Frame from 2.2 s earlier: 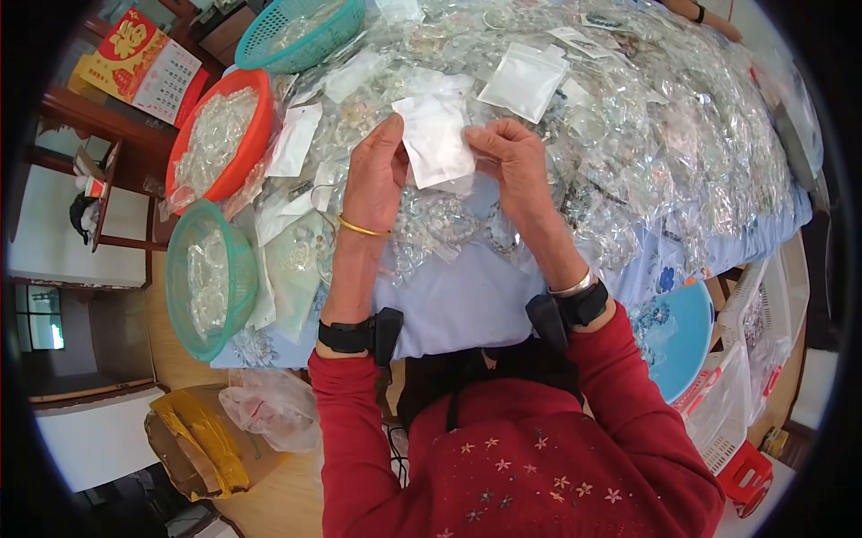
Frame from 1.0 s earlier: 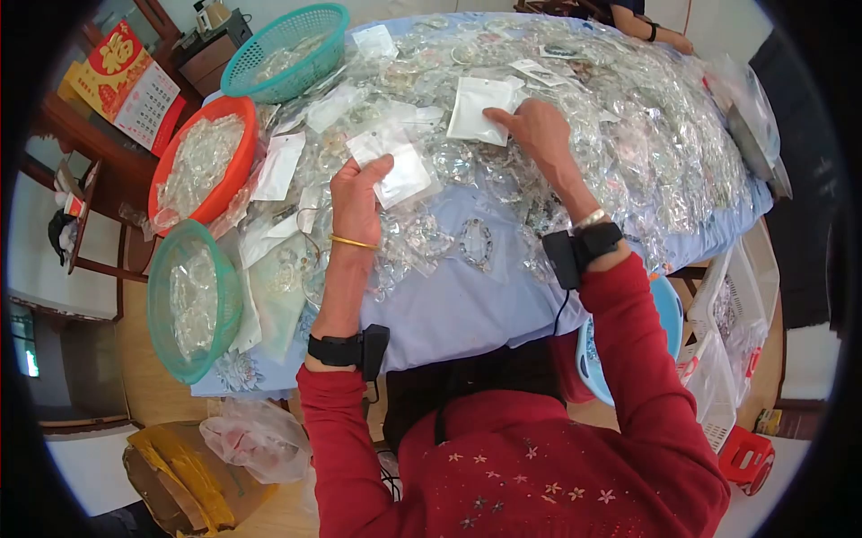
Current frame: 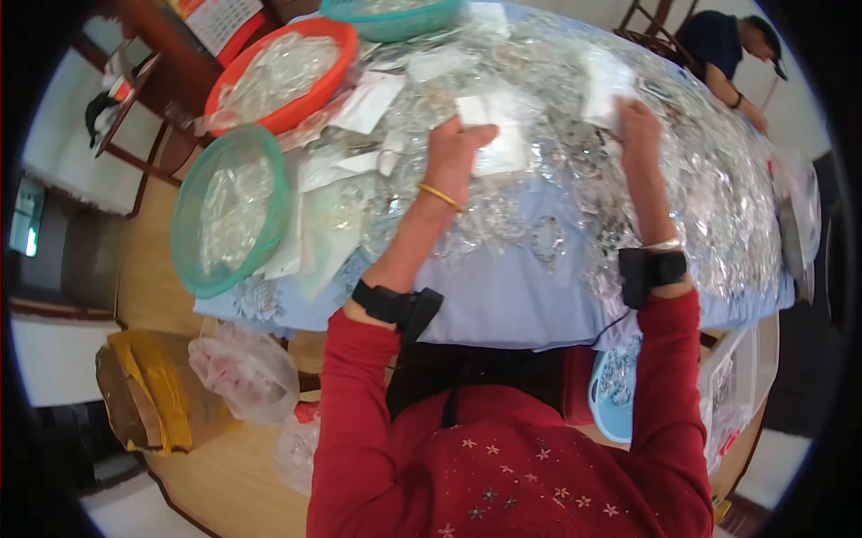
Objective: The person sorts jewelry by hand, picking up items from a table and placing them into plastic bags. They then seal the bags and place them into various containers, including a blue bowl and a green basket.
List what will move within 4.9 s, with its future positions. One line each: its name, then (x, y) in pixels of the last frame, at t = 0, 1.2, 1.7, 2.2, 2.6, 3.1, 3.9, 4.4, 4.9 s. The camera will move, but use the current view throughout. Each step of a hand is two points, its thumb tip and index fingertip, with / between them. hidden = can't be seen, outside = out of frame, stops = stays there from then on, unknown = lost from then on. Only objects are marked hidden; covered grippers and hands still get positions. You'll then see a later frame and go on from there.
stack of shiny empty plastic bags: (493, 133) (530, 165) (523, 173) (534, 191) (534, 186) (534, 178) (518, 157) stops
white zip pouch: (607, 89) (642, 104) stops
white pouch with amber bead bracelet: (368, 102) (409, 68) (448, 70) (561, 83) (619, 100) stops
crinkled white zip pouch: (339, 167) (339, 167) (339, 167) (339, 167) (339, 167) (417, 80) (519, 100) (519, 100) (527, 100)
left hand: (490, 130)/(492, 119) (524, 167)/(528, 163) (527, 167)/(530, 164) (532, 176)/(536, 171) (539, 168)/(541, 164) (527, 166)/(530, 163) (482, 123)/(477, 116) (449, 72)/(444, 55) (505, 105)/(504, 97)
right hand: (615, 99)/(612, 104) (418, 57)/(407, 62) (467, 53)/(459, 58) (499, 78)/(494, 65) (367, 128)/(374, 123) (435, 64)/(435, 68) (526, 159)/(517, 151) (523, 162)/(519, 148) (521, 164)/(517, 150)

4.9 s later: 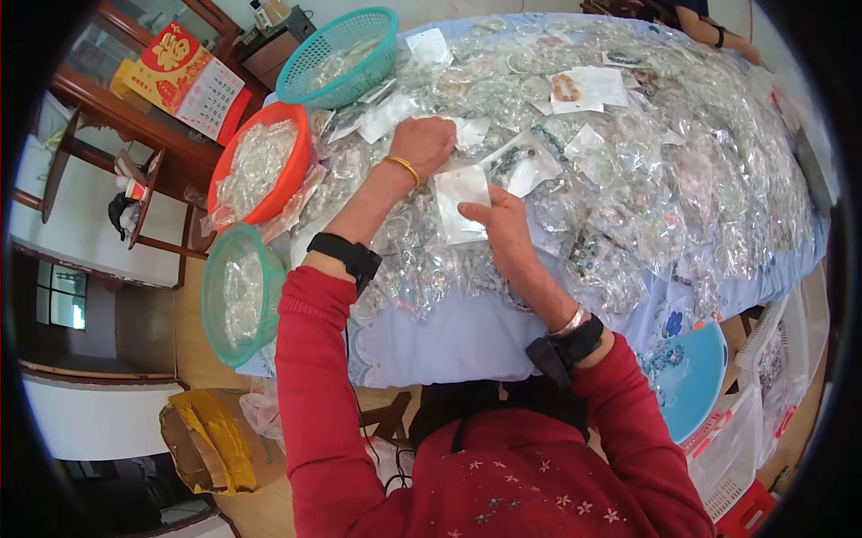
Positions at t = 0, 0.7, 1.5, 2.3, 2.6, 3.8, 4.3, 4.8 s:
green plastic basket of bagged jewelry: (240, 295) (240, 295) (240, 295) (237, 307) (216, 306) (284, 237) (385, 216) (405, 217)
stack of shiny empty plastic bags: (462, 203) (524, 189) (384, 303) (255, 392) (257, 347) (258, 320) (249, 309) (237, 296)
crinkled white zip pouch: (466, 132) (422, 103) hidden hidden hidden hidden hidden hidden
white pouch with dark bead bracelet: (521, 163) (447, 142) (462, 158) (462, 158) hidden hidden hidden hidden
white pouch with blue cord bracelet: hidden hidden hidden hidden hidden hidden (260, 317) (242, 313)
left hand: (448, 144)/(447, 134) (415, 129)/(423, 118) (365, 323)/(371, 324) (255, 403)/(255, 396) (251, 353)/(254, 352) (263, 329)/(245, 317) (259, 329)/(259, 322) (237, 325)/(241, 312)
right hand: (463, 207)/(459, 192) (527, 186)/(521, 174) (412, 259)/(402, 250) (236, 295)/(242, 298) (192, 289)/(195, 294) (314, 247)/(315, 246) (452, 251)/(445, 244) (476, 252)/(470, 231)

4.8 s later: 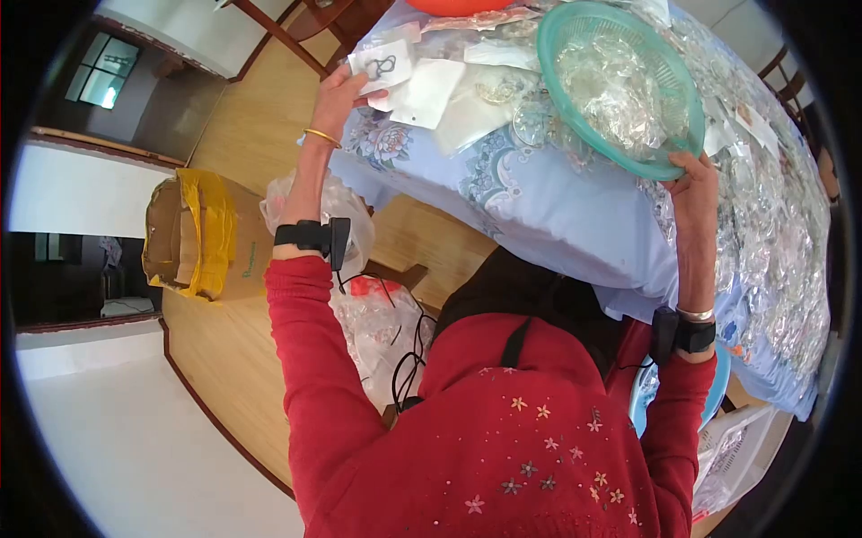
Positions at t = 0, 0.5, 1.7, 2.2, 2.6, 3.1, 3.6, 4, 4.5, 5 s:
stack of shiny empty plastic bags: (424, 32) (441, 2) (501, 37) (419, 44) (469, 10) (429, 18) (369, 40) (410, 71) (357, 48) (365, 57)
white pouch with blue cord bracelet: (381, 66) (435, 15) (536, 143) (454, 89) (506, 77) (548, 101) (737, 120) (751, 179) stops
empty white pouch with hang hole: (428, 93) (428, 93) (428, 93) (428, 93) (428, 93) (428, 93) (428, 93) (443, 78) (392, 53) (417, 56)
left hand: (368, 74)/(377, 66) (401, 19)/(410, 21) (447, 36)/(455, 49) (397, 46)/(399, 50) (428, 16)/(435, 15) (395, 15)/(402, 17) (334, 56)/(337, 57) (435, 102)/(422, 93) (362, 69)/(367, 67) (382, 77)/(390, 73)
right hand: (678, 153)/(673, 137) (683, 132)/(692, 120) (725, 47)/(711, 39) (778, 177)/(788, 178) (552, 86)/(554, 54) (558, 107)/(548, 90) (742, 127)/(735, 119) (779, 194)/(791, 186) (571, 164)/(559, 146) (441, 89)/(452, 74)

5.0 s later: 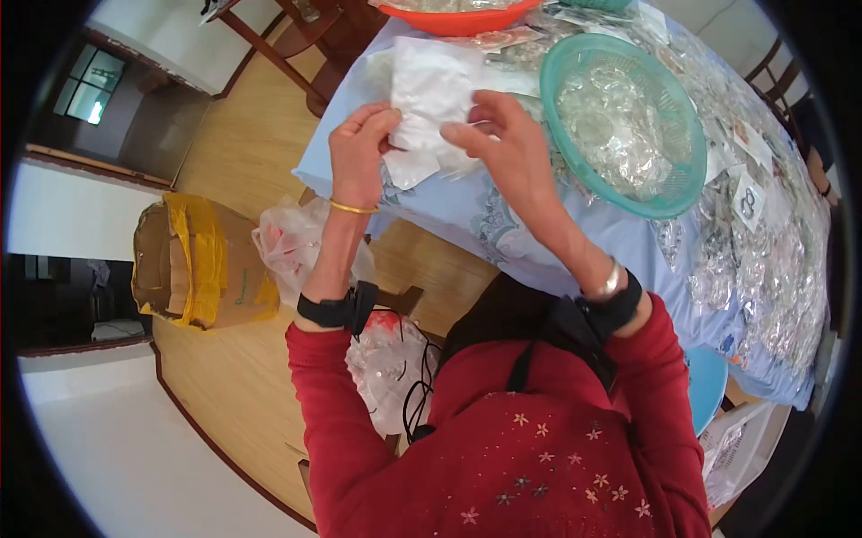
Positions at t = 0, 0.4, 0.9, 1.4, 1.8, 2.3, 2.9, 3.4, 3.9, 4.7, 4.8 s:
stack of shiny empty plastic bags: (368, 85) (377, 95) (400, 110) (367, 103) (343, 116) (391, 128) (446, 92) hidden hidden hidden hidden
white pouch with blue cord bracelet: (411, 167) (411, 167) (406, 139) (416, 118) (389, 108) (464, 181) (770, 213) (764, 193) stops
empty white pouch with hang hole: (434, 91) (474, 118) (496, 141) (468, 136) (451, 118) (451, 118) (451, 118) (390, 117) (395, 127) stops
small clear zip bags: (392, 60) (392, 60) (392, 60) (392, 60) (392, 60) (392, 60) (392, 60) (392, 60) (402, 56) (369, 44) (372, 51)
left hand: (391, 111)/(399, 106) (362, 114)/(366, 114) (405, 152)/(392, 146) (378, 121)/(382, 124) (359, 126)/(363, 124) (375, 139)/(380, 142) (439, 106)/(440, 102) (374, 95)/(366, 79) (389, 58)/(381, 45) (346, 22)/(345, 21) (347, 27)/(347, 27)
right hand: (460, 129)/(469, 111) (478, 124)/(474, 117) (498, 138)/(493, 128) (467, 133)/(464, 127) (461, 115)/(492, 72) (478, 190)/(481, 193) (773, 225)/(770, 218) (756, 275)/(772, 267) (712, 284)/(726, 268) (707, 283)/(712, 271) (707, 283)/(713, 271)

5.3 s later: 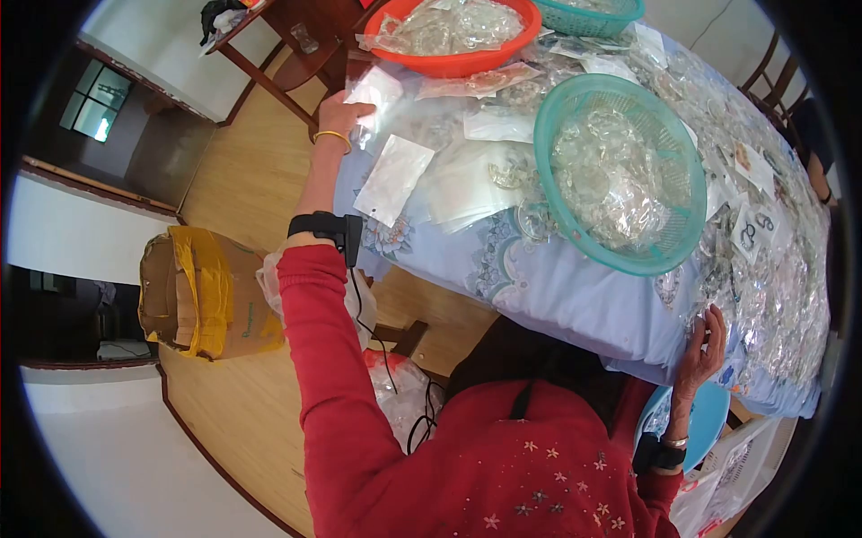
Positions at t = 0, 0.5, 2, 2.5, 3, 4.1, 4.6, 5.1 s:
small clear zip bags: (373, 94) (326, 97) (365, 159) stops
clear bag with silver bracelet: (478, 83) (478, 83) (506, 79) (482, 72) (488, 79) (714, 257) (668, 236) (608, 317)
left hand: (373, 107)/(364, 94) (334, 109)/(319, 105) (465, 96)/(466, 82) (459, 90)/(465, 72) (478, 58)/(480, 43) (721, 229)/(750, 231) (679, 215)/(672, 213) (600, 292)/(597, 299)
right hand: (705, 323)/(710, 310) (706, 323)/(711, 311) (705, 325)/(708, 314) (704, 325)/(707, 315) (706, 327)/(709, 319) (740, 274)/(726, 256) (697, 250)/(690, 239) (636, 336)/(625, 335)

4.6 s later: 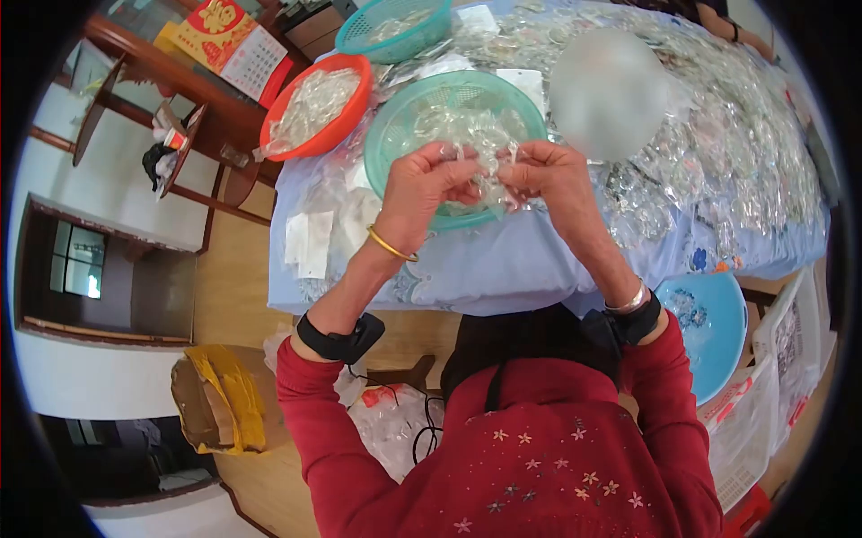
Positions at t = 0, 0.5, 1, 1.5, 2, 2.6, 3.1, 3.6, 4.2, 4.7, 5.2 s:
green plastic basket of bagged jewelry: (455, 137) (455, 137) (455, 137) (463, 146) (569, 114) (598, 159) (609, 157) (601, 138) (600, 144) (600, 141) (594, 146)
clear bag with silver bracelet: (488, 175) (475, 268) hidden hidden hidden hidden hidden hidden hidden hidden hidden
plain white pouch: hidden hidden hidden (367, 161) (391, 151) (452, 66) (510, 124) (510, 124) hidden hidden hidden
flat white pouch: (342, 176) (342, 176) (342, 176) (342, 176) (342, 176) (342, 176) (342, 176) (342, 176) (398, 153) (435, 140) (440, 137)
left hand: (461, 156)/(472, 156) (440, 251)/(451, 257) (353, 192)/(360, 186) (410, 203)/(406, 186) (385, 162)/(370, 149) (435, 66)/(434, 51) (409, 130)/(380, 127) (481, 82)/(466, 72) (420, 114)/(402, 112) (420, 119)/(413, 115) (344, 174)/(340, 166)
right hand: (508, 168)/(505, 164) (504, 270)/(502, 275) (532, 140)/(537, 110) (529, 157)/(526, 148) (645, 154)/(631, 131) (670, 205)/(658, 176) (677, 208)/(665, 179) (668, 193)/(657, 158) (669, 194)/(658, 164) (671, 189)/(660, 158) (666, 193)/(654, 165)

